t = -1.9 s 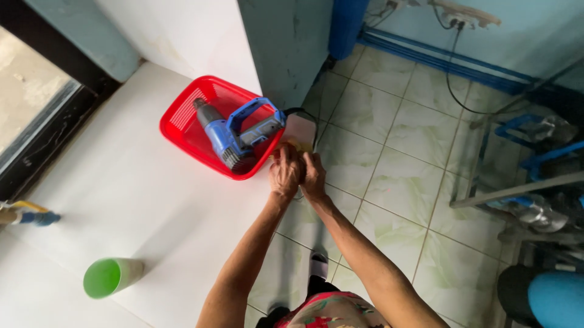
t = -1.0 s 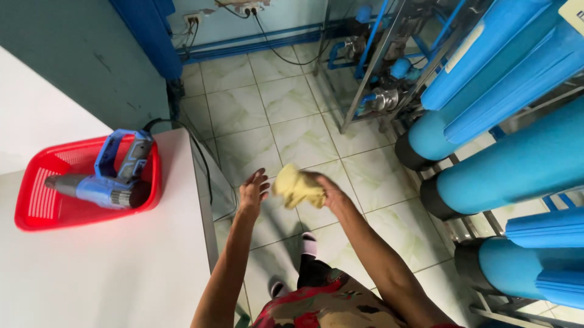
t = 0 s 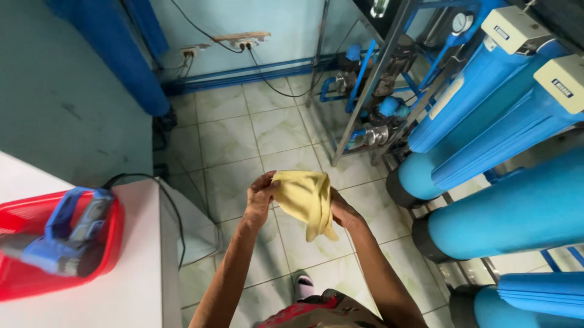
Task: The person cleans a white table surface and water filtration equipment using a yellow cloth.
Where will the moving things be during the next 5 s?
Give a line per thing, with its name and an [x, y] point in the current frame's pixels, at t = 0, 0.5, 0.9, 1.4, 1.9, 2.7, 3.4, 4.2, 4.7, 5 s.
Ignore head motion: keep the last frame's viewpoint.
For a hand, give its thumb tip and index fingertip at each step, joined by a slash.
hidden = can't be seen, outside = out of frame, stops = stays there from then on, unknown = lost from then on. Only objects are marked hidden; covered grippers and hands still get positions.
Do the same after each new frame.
yellow cloth: [306, 200] [339, 173] [391, 176] [445, 196] [447, 184] [447, 122] [430, 67] [339, 11] [274, 5] [250, 19]
left hand: [278, 182]/[278, 173] [336, 173]/[347, 174] [397, 184]/[405, 177] [441, 210]/[457, 206] [451, 199]/[474, 187] [423, 127]/[428, 120] [413, 65]/[414, 59] [320, 24]/[318, 5] outside [221, 27]/[228, 36]
right hand: [311, 197]/[307, 190] [342, 188]/[348, 169] [402, 181]/[391, 174] [431, 201]/[428, 191] [450, 205]/[445, 187] [427, 121]/[436, 117] [433, 75]/[434, 69] [334, 7]/[328, 3] [263, 5]/[265, 4] [243, 14]/[243, 19]

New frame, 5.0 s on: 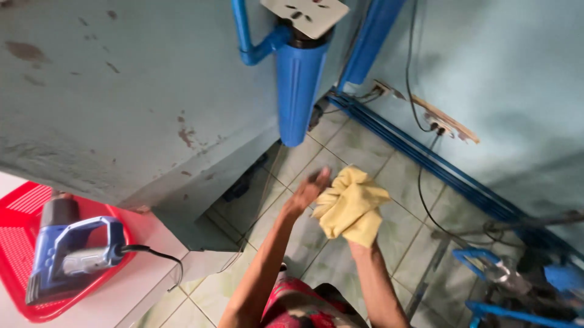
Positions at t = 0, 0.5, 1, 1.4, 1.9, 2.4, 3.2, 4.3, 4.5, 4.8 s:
yellow cloth: [352, 205] [343, 139] [336, 54] [336, 47] [327, 85] [346, 45] [360, 40] [297, 111] [291, 124] [270, 33]
left hand: [326, 170]/[331, 176] [320, 145]/[322, 138] [337, 73]/[318, 63] [329, 72]/[331, 68] [328, 108]/[329, 102] [339, 56]/[333, 53] [340, 69]/[334, 67] [299, 135]/[298, 131] [298, 146]/[294, 140] [271, 62]/[260, 54]
right hand: [350, 194]/[346, 197] [356, 128]/[345, 124] [348, 46]/[337, 46] [327, 37]/[339, 18] [322, 72]/[332, 52] [323, 74]/[326, 62] [348, 43]/[360, 30] [304, 108]/[299, 98] [304, 113]/[298, 105] [279, 32]/[280, 8]

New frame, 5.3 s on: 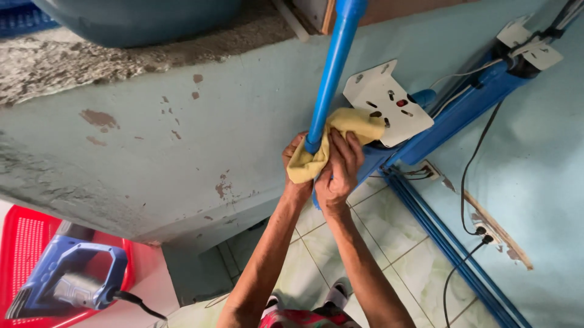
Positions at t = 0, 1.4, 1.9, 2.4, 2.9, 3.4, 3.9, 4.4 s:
yellow cloth: [330, 138] [317, 125] [286, 217] outside outside outside outside outside
left hand: [323, 146]/[319, 136] [303, 152]/[297, 139] [267, 241]/[262, 235] outside outside outside outside outside
right hand: [327, 155]/[328, 137] [326, 121]/[339, 96] [309, 216]/[298, 208] [196, 322]/[193, 301] outside outside outside outside

